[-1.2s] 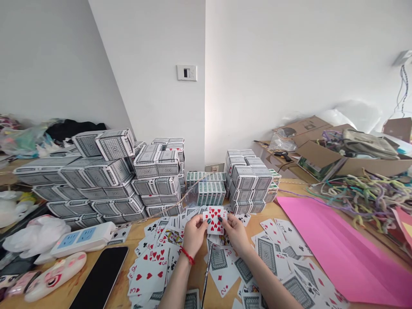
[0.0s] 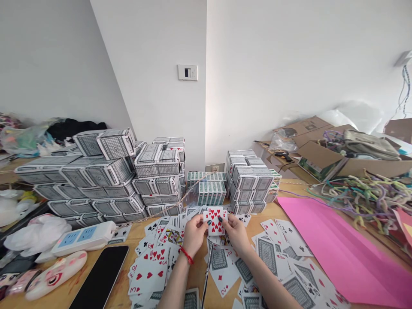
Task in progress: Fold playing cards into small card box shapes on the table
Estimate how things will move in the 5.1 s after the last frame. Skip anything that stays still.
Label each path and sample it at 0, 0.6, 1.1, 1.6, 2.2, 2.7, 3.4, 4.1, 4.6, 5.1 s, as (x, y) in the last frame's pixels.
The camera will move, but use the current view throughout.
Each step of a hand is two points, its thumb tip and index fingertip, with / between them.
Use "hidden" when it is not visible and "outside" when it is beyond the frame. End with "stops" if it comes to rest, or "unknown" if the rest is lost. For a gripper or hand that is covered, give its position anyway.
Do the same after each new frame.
left hand: (210, 223)/(212, 221) (209, 220)/(213, 216) (211, 221)/(215, 216) (212, 220)/(217, 217) (213, 222)/(215, 224) (210, 221)/(211, 226) (206, 217)/(210, 222) (207, 218)/(207, 228) (210, 219)/(212, 227) (211, 220)/(212, 228)
right hand: (223, 218)/(222, 224) (224, 218)/(223, 224) (223, 219)/(222, 223) (223, 219)/(222, 224) (223, 220)/(223, 226) (222, 222)/(226, 229) (220, 222)/(220, 228) (218, 225)/(229, 233) (222, 220)/(224, 228) (223, 219)/(227, 228)

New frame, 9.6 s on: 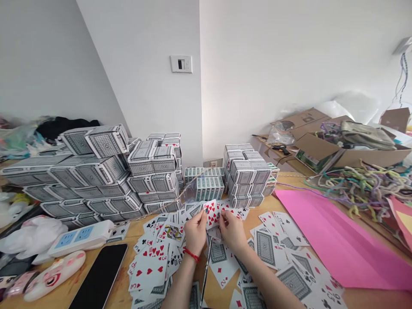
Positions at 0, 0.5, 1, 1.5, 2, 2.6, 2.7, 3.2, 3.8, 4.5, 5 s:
pair of playing cards with red hearts face: (212, 214) (211, 213) (212, 214) (215, 217) (220, 219) (217, 221) stops
left hand: (206, 214)/(206, 225) (205, 214)/(205, 224) (205, 213)/(200, 225) (209, 215)/(207, 227) (214, 218)/(212, 229) (212, 216)/(210, 227) (211, 216)/(210, 226) (208, 214)/(211, 215) (208, 216)/(212, 211) stops
right hand: (220, 217)/(219, 219) (220, 218)/(218, 216) (225, 213)/(221, 217) (222, 216)/(222, 219) (224, 211)/(227, 219) (223, 212)/(228, 227) (222, 212)/(227, 228) (221, 214)/(218, 217) (221, 215)/(219, 215) (221, 214)/(220, 210) (221, 214)/(218, 211)

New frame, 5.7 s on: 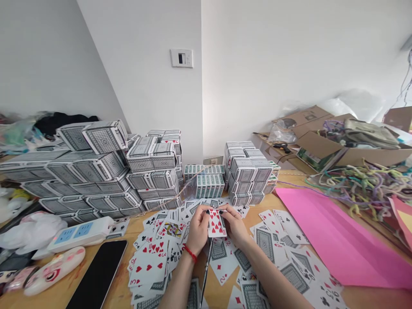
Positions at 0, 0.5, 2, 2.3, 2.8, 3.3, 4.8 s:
pair of playing cards with red hearts face: (216, 222) (216, 225) (212, 223) (211, 223) (211, 220) (213, 214) (214, 221)
left hand: (208, 215)/(212, 213) (208, 216)/(212, 216) (212, 214)/(210, 220) (210, 215)/(209, 222) (208, 211)/(210, 210) (211, 215)/(211, 213) (208, 213)/(211, 209)

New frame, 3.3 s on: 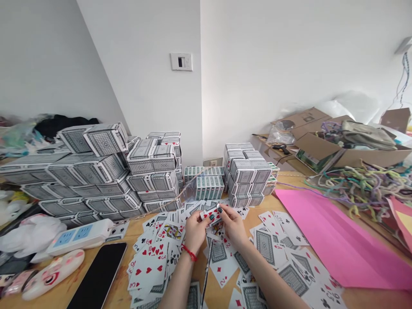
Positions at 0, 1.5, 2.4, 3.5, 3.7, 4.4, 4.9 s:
pair of playing cards with red hearts face: (212, 215) (214, 222) (215, 217) (214, 223) (213, 223) (213, 225) (214, 227)
right hand: (222, 211)/(219, 206) (216, 216)/(214, 216) (223, 212)/(222, 212) (221, 217)/(221, 214) (221, 216)/(223, 215) (218, 218)/(217, 216) (218, 215)/(219, 220)

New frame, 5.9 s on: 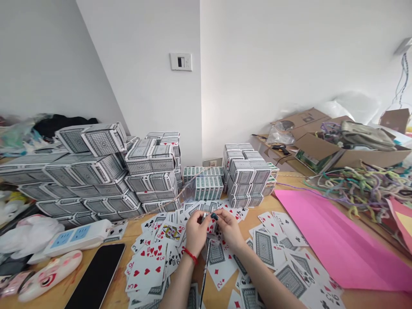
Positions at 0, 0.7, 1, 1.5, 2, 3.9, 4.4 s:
pair of playing cards with red hearts face: (210, 223) (208, 225) (209, 219) (214, 213) (213, 216) (215, 220) (221, 215)
left hand: (211, 216)/(210, 221) (206, 212)/(209, 213) (202, 210)/(209, 206) (210, 215)/(212, 211) (208, 216)/(208, 214) (211, 217)/(213, 218) (212, 221)/(208, 222)
right hand: (215, 216)/(213, 217) (214, 218)/(212, 217) (219, 214)/(215, 213) (224, 211)/(222, 210) (217, 215)/(219, 216) (224, 212)/(220, 209) (227, 209)/(228, 211)

